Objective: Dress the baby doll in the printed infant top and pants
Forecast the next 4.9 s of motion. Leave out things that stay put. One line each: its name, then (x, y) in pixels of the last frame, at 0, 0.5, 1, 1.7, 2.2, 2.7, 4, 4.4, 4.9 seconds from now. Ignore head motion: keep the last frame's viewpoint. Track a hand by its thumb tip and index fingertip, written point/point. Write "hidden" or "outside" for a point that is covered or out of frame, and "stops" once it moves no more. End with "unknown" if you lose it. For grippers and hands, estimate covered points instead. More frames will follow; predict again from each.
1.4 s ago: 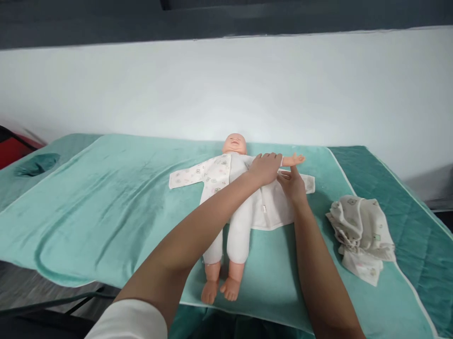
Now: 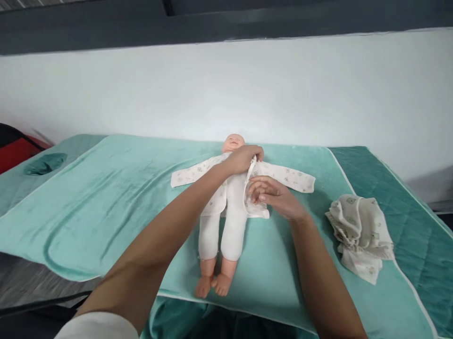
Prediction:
left hand: (253, 162)/(259, 164) (217, 165)/(222, 162) (203, 219)/(206, 210) (198, 219)/(201, 219) (184, 191)/(179, 177) (174, 186)/(175, 172) (206, 192)/(208, 198) (204, 188)/(209, 191) (206, 183)/(216, 183)
right hand: (258, 196)/(251, 181) (251, 196)/(248, 193) (249, 217)/(251, 199) (260, 221)/(259, 215) (298, 192)/(308, 187) (306, 178)/(311, 171) (237, 162)/(243, 166) (228, 168)/(227, 162) (267, 194)/(265, 192)

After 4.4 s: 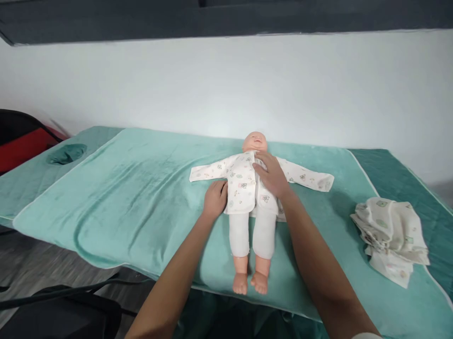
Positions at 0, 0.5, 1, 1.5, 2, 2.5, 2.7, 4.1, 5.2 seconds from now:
baby doll: (253, 202) (253, 202) (257, 195) (255, 198) (246, 223) stops
printed infant pants: (391, 236) (391, 236) (391, 236) (391, 236) (391, 236) (391, 236) (391, 236) (391, 236) (297, 238)
left hand: (227, 183)/(231, 187) (231, 178)/(239, 179) (240, 167)/(249, 168) (235, 183)/(235, 177) (235, 204)/(235, 201) (230, 206)/(228, 204) (228, 212)/(227, 205) (223, 207)/(217, 222) unknown
right hand: (254, 164)/(253, 158) (295, 192)/(291, 190) (287, 179)/(278, 177) (295, 190)/(298, 180) (280, 214)/(281, 202) (304, 217)/(304, 209) (340, 229)/(341, 217) (309, 213)/(308, 217) unknown

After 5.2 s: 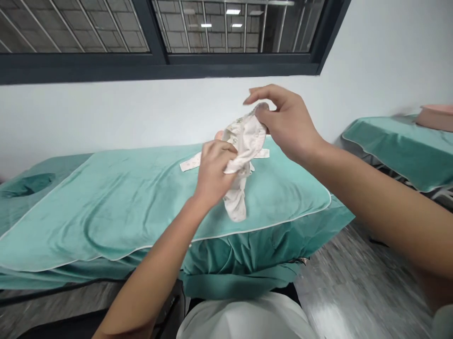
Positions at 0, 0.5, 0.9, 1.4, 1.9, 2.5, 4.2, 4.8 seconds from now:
printed infant pants: (242, 155) (217, 179) (221, 170) (224, 179) (230, 188) (234, 180) (237, 186) (232, 186)
left hand: (242, 162)/(240, 162) (210, 153)/(206, 145) (202, 138)/(204, 142) (217, 158)/(218, 154) (225, 168)/(228, 164) (225, 169)/(229, 166) (233, 162)/(231, 160) (221, 159)/(222, 159)
right hand: (250, 113)/(247, 109) (227, 143)/(238, 149) (211, 152)/(229, 158) (214, 146)/(222, 157) unknown

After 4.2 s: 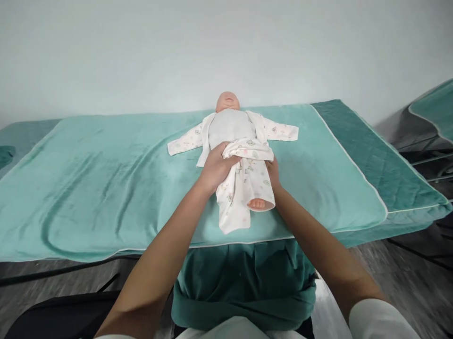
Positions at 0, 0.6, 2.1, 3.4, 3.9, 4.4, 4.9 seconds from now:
printed infant pants: (244, 182) (237, 179) (234, 183) (251, 207) (249, 208) (250, 206) (242, 203)
left hand: (243, 156)/(239, 150) (222, 149)/(224, 147) (220, 151)/(220, 151) (238, 221)/(237, 222) (232, 218)/(234, 220) (226, 208)/(228, 210) (208, 183)/(208, 183)
right hand: (257, 157)/(252, 151) (237, 155)/(233, 146) (223, 163)/(221, 158) (243, 184)/(241, 185) (243, 187)/(239, 187) (241, 184)/(238, 185) (234, 187)/(237, 181)

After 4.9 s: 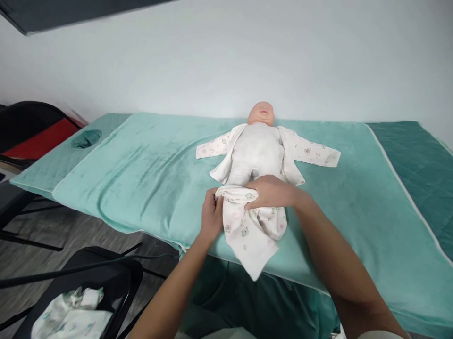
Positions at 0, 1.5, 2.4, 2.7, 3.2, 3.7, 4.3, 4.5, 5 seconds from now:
printed infant top: (259, 152) (259, 152) (258, 151) (257, 151) (258, 154) (255, 151) (252, 145) stops
printed infant pants: (251, 224) (255, 200) (254, 203) stops
left hand: (222, 195)/(222, 194) (227, 173)/(233, 166) (229, 152)/(230, 152) (219, 144)/(216, 149) (205, 146)/(203, 149) (206, 152)/(206, 147) (237, 167)/(233, 167) (236, 158)/(227, 168) (233, 161)/(229, 168)
right hand: (245, 208)/(251, 201) (269, 156)/(270, 159) (288, 151)/(294, 152) (291, 148)/(295, 149) (318, 153)/(319, 149) (299, 146)/(298, 150) (263, 183)/(270, 178) (265, 185)/(271, 179) (270, 178)/(274, 178)

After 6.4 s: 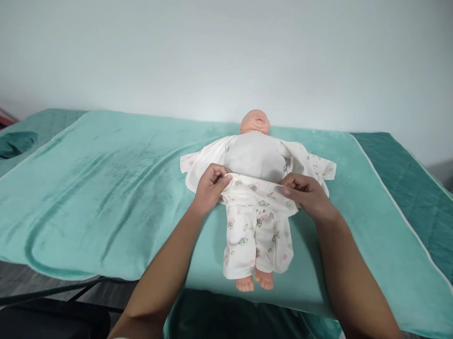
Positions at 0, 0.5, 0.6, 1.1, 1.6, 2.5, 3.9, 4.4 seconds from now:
printed infant pants: (258, 221) (258, 212) (257, 211) (254, 218) (253, 212) stops
left hand: (232, 176)/(226, 177) (221, 165)/(215, 170) (220, 164)/(215, 169) (242, 174)/(240, 174) (221, 152)/(220, 156) (226, 168)/(230, 161) (240, 171)/(236, 169) (224, 158)/(223, 162)
right hand: (280, 189)/(283, 193) (302, 165)/(300, 165) (294, 168)/(293, 164) (278, 176)/(275, 173) (279, 175)/(283, 169) (282, 167)/(288, 164) (280, 170)/(280, 169) (280, 170)/(282, 169)

